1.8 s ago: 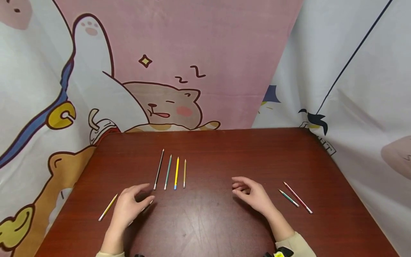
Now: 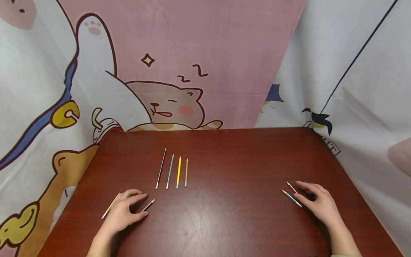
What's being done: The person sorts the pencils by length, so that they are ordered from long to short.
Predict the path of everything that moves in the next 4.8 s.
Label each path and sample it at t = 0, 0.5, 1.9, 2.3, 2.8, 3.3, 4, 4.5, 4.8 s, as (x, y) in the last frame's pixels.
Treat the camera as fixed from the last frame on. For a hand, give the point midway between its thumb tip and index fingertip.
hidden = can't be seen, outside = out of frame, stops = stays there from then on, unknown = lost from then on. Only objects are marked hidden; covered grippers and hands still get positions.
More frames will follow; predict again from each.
red pencil: (300, 196) (300, 196) (301, 194) (301, 194) (301, 191) (302, 189) (297, 186) (284, 185) (275, 186)
short black pencil: (145, 209) (145, 209) (143, 206) (142, 204) (142, 204) (143, 202) (145, 198) (154, 194) (159, 191)
left hand: (151, 205) (151, 206) (149, 207) (147, 206) (147, 205) (147, 203) (150, 199) (161, 192) (166, 189)
right hand: (301, 190) (302, 191) (303, 192) (304, 191) (306, 188) (308, 188) (301, 183) (288, 182) (279, 181)

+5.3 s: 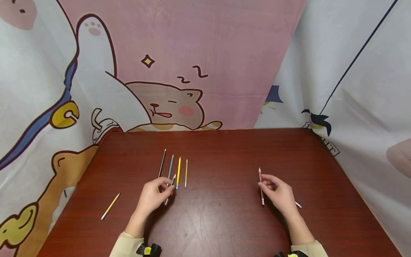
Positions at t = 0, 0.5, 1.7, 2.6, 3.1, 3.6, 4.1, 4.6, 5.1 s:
red pencil: (261, 186) (248, 186) (219, 183) (200, 175) (197, 175) stops
short black pencil: (170, 189) (180, 186) (194, 182) (186, 183) (183, 182) (182, 182) (183, 182) (188, 180) (194, 178)
left hand: (176, 187) (185, 184) (199, 179) (192, 179) (187, 179) (187, 179) (188, 179) (193, 177) (200, 174)
right hand: (265, 182) (251, 182) (222, 178) (203, 170) (201, 170) (200, 170) (200, 169) (203, 169) (209, 176)

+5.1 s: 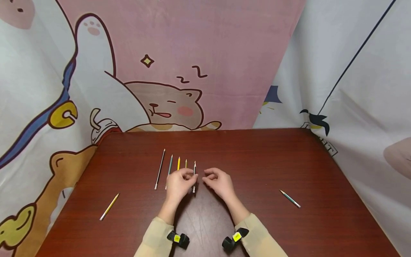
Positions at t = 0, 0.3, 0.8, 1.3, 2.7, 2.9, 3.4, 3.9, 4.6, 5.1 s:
short black pencil: (194, 178) (199, 177) (203, 176) stops
left hand: (200, 174) (203, 172) (207, 172) (209, 173) (207, 172) (207, 172) (207, 172) (207, 172) (203, 182) (191, 193)
right hand: (208, 176) (212, 179) (221, 180) (227, 179) (245, 178) (246, 178) (250, 178) (254, 178) (266, 180) (273, 184)

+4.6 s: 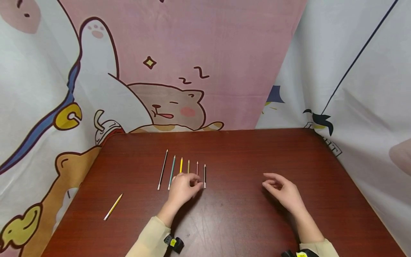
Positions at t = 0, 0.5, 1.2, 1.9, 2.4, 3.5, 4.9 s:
left hand: (205, 183) (194, 193) (155, 199) (130, 196) (127, 199) (124, 202) (122, 202)
right hand: (269, 180) (276, 184) (289, 190) (297, 193) stops

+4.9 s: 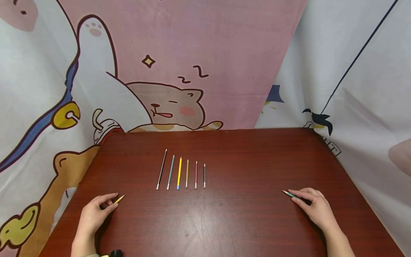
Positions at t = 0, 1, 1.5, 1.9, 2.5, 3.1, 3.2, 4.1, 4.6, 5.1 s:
short yellow pencil: (114, 204) (118, 198) (126, 196) (139, 192) (158, 186) (176, 181) (178, 181) (203, 178) (209, 176) (212, 176)
short teal pencil: (293, 197) (295, 192) (292, 192) (287, 190) (275, 187) (261, 185) (259, 185) (240, 180) (234, 179) (233, 177)
left hand: (121, 202) (124, 198) (133, 194) (145, 189) (164, 183) (182, 180) (185, 178) (209, 175) (215, 173) (218, 173)
right hand: (296, 196) (299, 191) (297, 191) (292, 189) (280, 186) (266, 185) (263, 184) (244, 180) (238, 179) (237, 177)

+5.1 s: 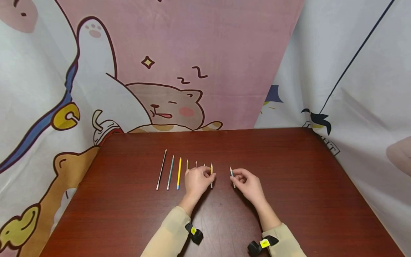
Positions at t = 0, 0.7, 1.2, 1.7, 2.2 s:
short teal pencil: (232, 177) (229, 175) (226, 175) (224, 176) (222, 177)
right hand: (236, 176) (234, 174) (231, 174) (228, 174) (226, 175)

